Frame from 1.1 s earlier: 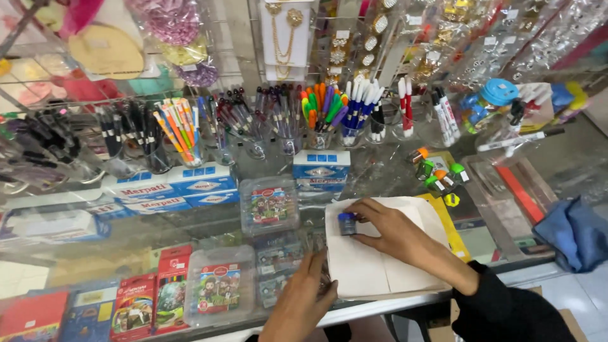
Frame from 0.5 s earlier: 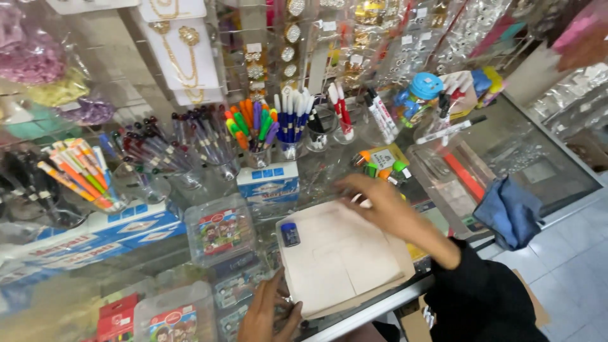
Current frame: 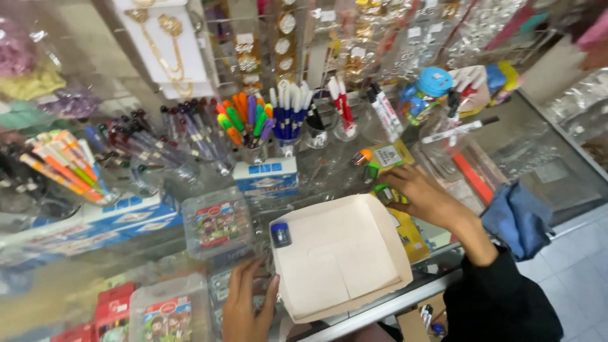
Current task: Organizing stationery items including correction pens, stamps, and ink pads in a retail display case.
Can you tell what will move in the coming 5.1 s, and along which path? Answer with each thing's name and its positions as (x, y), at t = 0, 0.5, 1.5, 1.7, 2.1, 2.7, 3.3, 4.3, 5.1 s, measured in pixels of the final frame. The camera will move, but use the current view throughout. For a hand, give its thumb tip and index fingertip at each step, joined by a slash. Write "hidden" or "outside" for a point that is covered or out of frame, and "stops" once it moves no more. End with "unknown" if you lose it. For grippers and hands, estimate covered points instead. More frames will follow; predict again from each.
green-capped pencil sharpener: (384, 194) (394, 213) (294, 264) (286, 262) (279, 261) stops
green-capped pencil sharpener: (371, 171) (371, 171) (371, 171) (371, 171) (359, 193) (337, 235) (298, 256) (294, 261) (294, 261)
green-capped pencil sharpener: (404, 169) (404, 169) (404, 169) (404, 169) (404, 169) (404, 169) (404, 169) (348, 242) (283, 302)
left hand: (276, 283)/(261, 258) (277, 282)/(264, 260) (282, 282)/(273, 258) (280, 282)/(273, 258) (276, 283)/(273, 257) (283, 293)/(279, 268) (287, 292)/(280, 268) (271, 310)/(269, 255) (272, 302)/(268, 259)
right hand: (386, 210)/(374, 185) (394, 220)/(387, 200) (305, 281)/(295, 261) (299, 278)/(290, 262) (355, 199)/(359, 170) (340, 249)/(333, 218) (305, 270)/(299, 243) (352, 257)/(343, 216) (293, 313)/(293, 286)

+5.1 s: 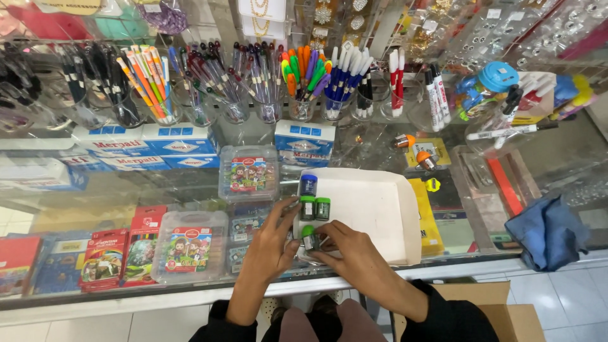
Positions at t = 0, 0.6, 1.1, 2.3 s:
orange-capped pencil sharpener: (426, 161) (426, 161) (400, 198) (339, 231)
left hand: (299, 237)/(299, 206) (302, 231)/(301, 206) (312, 251)/(311, 222) (321, 266)/(318, 234)
right hand: (312, 257)/(316, 235) (423, 164)/(436, 150) (397, 209)/(399, 184) (351, 233)/(342, 216)

